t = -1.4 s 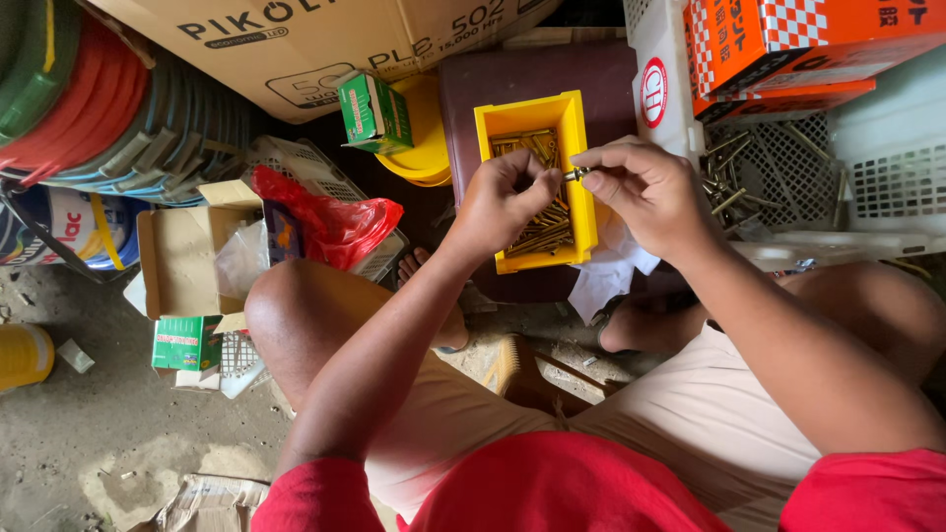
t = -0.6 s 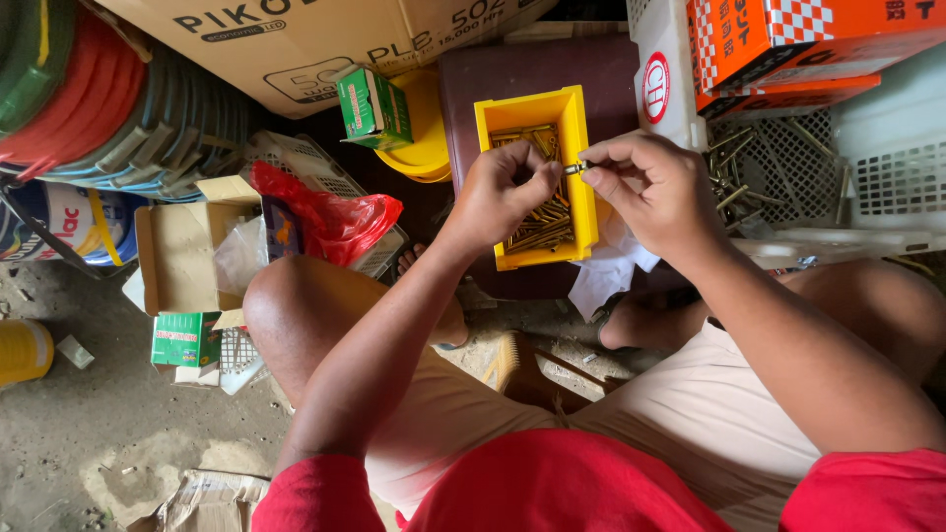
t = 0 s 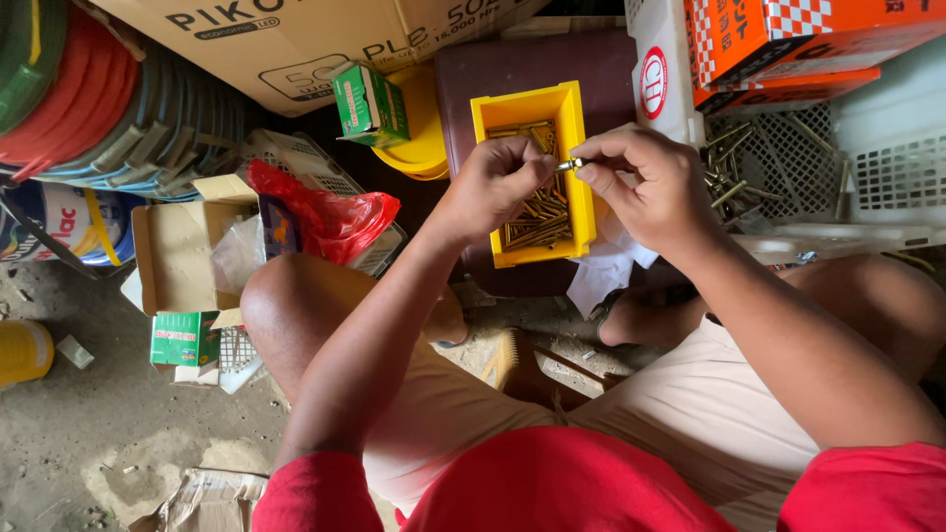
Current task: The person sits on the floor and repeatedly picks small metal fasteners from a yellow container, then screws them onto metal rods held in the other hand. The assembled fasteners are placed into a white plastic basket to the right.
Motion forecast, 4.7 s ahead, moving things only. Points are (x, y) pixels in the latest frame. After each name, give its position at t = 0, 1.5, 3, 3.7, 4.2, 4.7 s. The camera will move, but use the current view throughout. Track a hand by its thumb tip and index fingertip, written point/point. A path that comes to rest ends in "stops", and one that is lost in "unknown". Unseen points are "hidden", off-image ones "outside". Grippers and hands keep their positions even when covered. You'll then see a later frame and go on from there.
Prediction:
metal sleeve anchor rod: (556, 168) (537, 161) (466, 108) (470, 108) (482, 114) (500, 124)
left hand: (550, 161)/(541, 182) (533, 155)/(536, 175) (457, 105)/(456, 133) (460, 109)/(459, 127) (467, 114)/(473, 133) (491, 120)/(482, 145)
right hand: (579, 161)/(582, 151) (582, 154)/(581, 135) (526, 152)/(524, 156) (531, 141)/(528, 146) (520, 146)/(519, 157) (535, 111)/(532, 100)

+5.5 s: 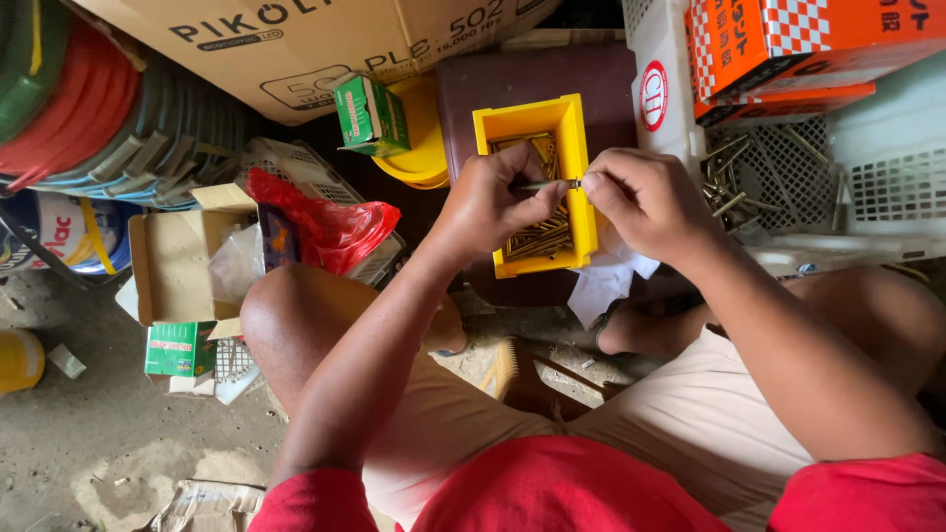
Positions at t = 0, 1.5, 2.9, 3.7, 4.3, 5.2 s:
metal sleeve anchor rod: (544, 186) (548, 187) (552, 199) (551, 195) (555, 186) (758, 207)
left hand: (559, 188)/(537, 193) (563, 187)/(539, 190) (569, 206)/(546, 203) (565, 201)/(544, 203) (561, 189)/(550, 194) (497, 115)/(494, 131)
right hand: (587, 172)/(589, 193) (592, 193)/(594, 177) (589, 178)/(599, 206) (588, 186)/(583, 183) (583, 199)/(588, 154) (755, 183)/(776, 190)

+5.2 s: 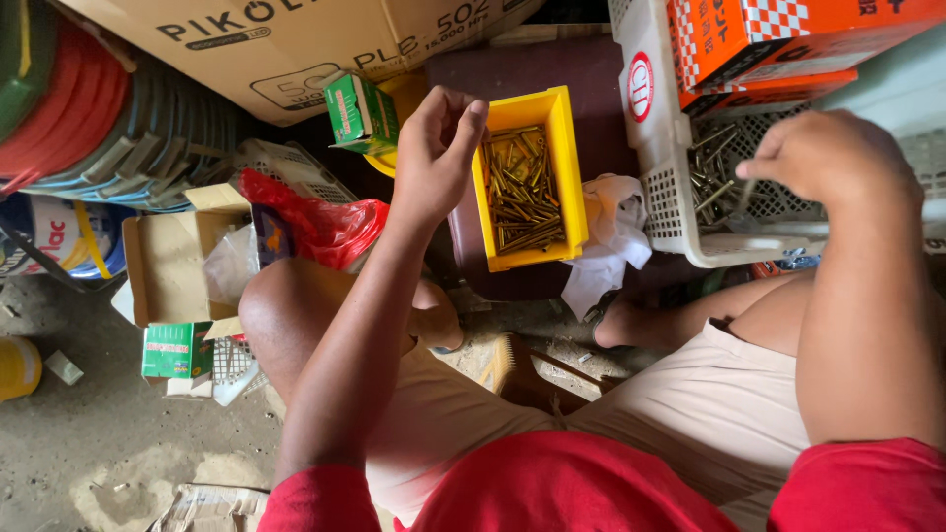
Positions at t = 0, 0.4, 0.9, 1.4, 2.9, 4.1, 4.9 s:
thin metal anchor sleeve: hidden hidden hidden hidden (490, 135) (563, 203) (554, 210)
left hand: (481, 107)/(480, 123) (436, 97)/(441, 111) (421, 103)/(427, 118) (402, 99)/(408, 115) (465, 133)/(465, 134) (562, 200)/(579, 207) (549, 193)/(566, 198)
right hand: (740, 171)/(762, 177) (726, 148)/(748, 139) (540, 173)/(527, 176) (511, 157)/(517, 168) (510, 143)/(507, 144) (626, 125)/(626, 119) (600, 146)/(589, 137)

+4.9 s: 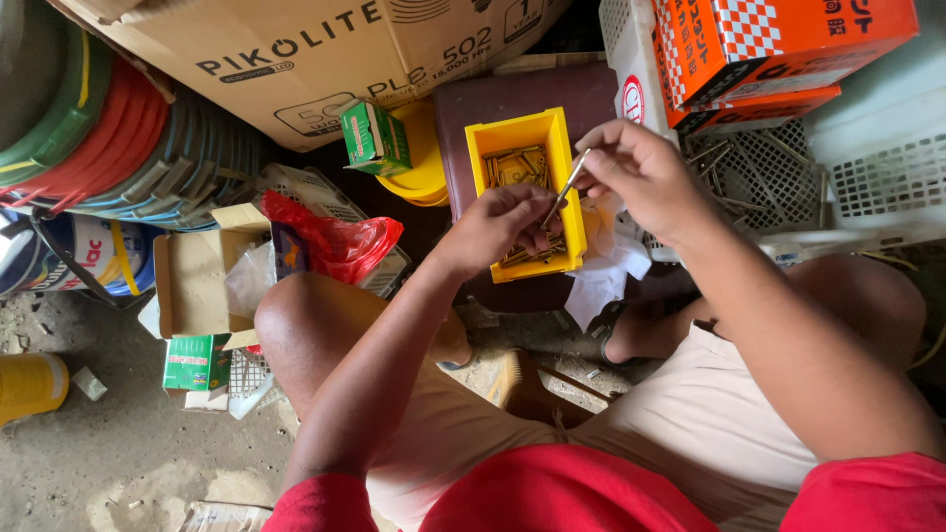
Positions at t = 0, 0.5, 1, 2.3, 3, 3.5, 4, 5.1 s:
thin metal anchor sleeve: (548, 217) (553, 211) (558, 205) (541, 118) (498, 98) (483, 93) (483, 93) (519, 123)
left hand: (542, 201)/(560, 206) (540, 193)/(561, 200) (552, 185)/(569, 192) (519, 136)/(539, 136) (482, 118)/(496, 116) (469, 114)/(483, 114) (468, 114)/(483, 112) (500, 136)/(508, 146)
right hand: (588, 156)/(579, 149) (581, 175)/(584, 148) (586, 154)/(575, 156) (592, 143)/(580, 141) (545, 171)/(544, 161) (517, 178)/(515, 178) (523, 195)/(520, 193) (572, 130)/(569, 124)

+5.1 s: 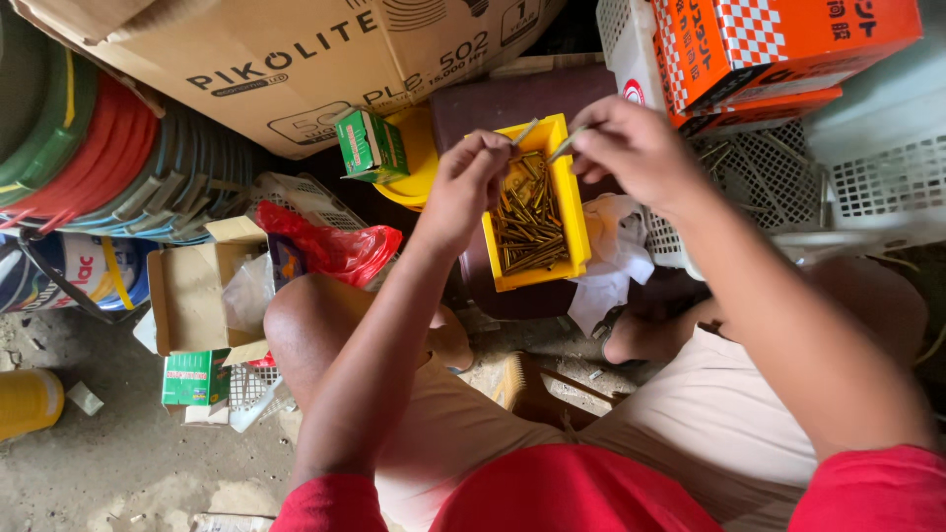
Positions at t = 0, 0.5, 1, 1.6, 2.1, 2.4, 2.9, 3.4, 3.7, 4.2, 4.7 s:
thin metal anchor sleeve: (523, 134) (539, 168) (546, 171) (552, 181) (551, 186) (556, 184) (541, 166) (499, 117) (482, 111) (503, 128) (550, 176)
brass-colored bolt: (565, 145) (585, 143) (589, 146) (572, 169) (571, 172) (573, 170) (579, 140) hidden hidden hidden hidden
brass-colored bolt: hidden hidden hidden hidden hidden hidden hidden hidden hidden (522, 162) (577, 157)
left hand: (504, 147)/(512, 157) (537, 167)/(535, 182) (542, 170)/(541, 183) (549, 178)/(561, 181) (547, 172)/(562, 187) (554, 175)/(564, 193) (535, 166)/(547, 190) (479, 136)/(493, 142) (466, 132)/(485, 131) (485, 143)/(502, 150) (545, 177)/(555, 187)
right hand: (577, 141)/(574, 134) (612, 136)/(615, 125) (614, 137)/(617, 128) (570, 180)/(569, 165) (572, 179)/(569, 163) (583, 160)/(581, 154) (612, 113)/(607, 114) (508, 209)/(520, 225) (507, 187)/(503, 199) (526, 170)/(516, 143) (585, 159)/(587, 141)

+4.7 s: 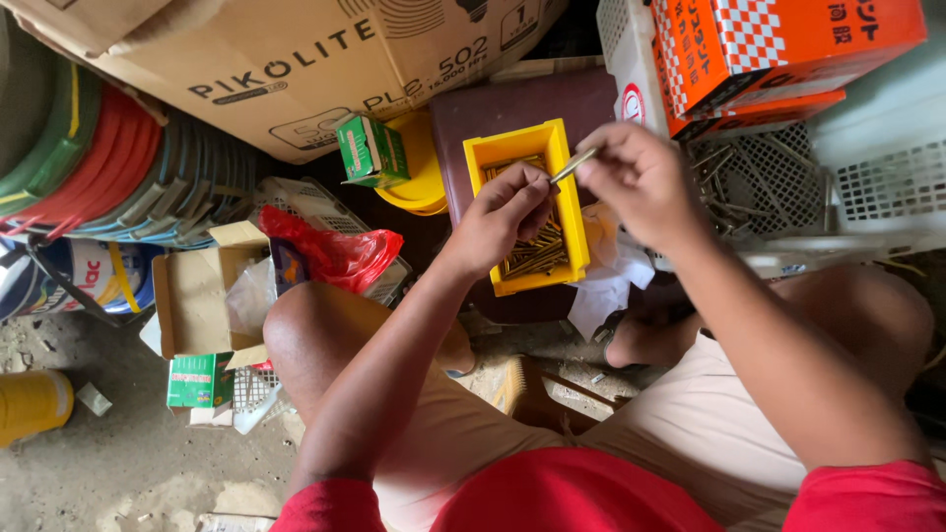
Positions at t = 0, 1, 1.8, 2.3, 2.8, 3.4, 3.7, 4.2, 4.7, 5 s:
thin metal anchor sleeve: (547, 183) (498, 134) (425, 128) (437, 137) (496, 178) (516, 191) (516, 192) (512, 188) (477, 163) (474, 165)
brass-colored bolt: (573, 164) (507, 122) (431, 116) (444, 128) (508, 173) (528, 186) (528, 187) (525, 182) (489, 156) (487, 157)
left hand: (542, 184)/(552, 194) (486, 145)/(499, 151) (416, 139)/(426, 144) (426, 148)/(435, 157) (481, 179)/(492, 188) (507, 192)/(514, 203) (507, 191)/(516, 202) (502, 185)/(512, 196) (464, 166)/(471, 176) (460, 167)/(473, 176)
right hand: (582, 166)/(584, 148) (569, 171)/(566, 159) (532, 178)/(531, 199) (516, 177)/(516, 188) (543, 178)/(535, 164) (540, 183)/(536, 172) (542, 184)/(539, 172) (536, 176)/(537, 156) (517, 192)/(522, 196) (535, 192)/(533, 206)

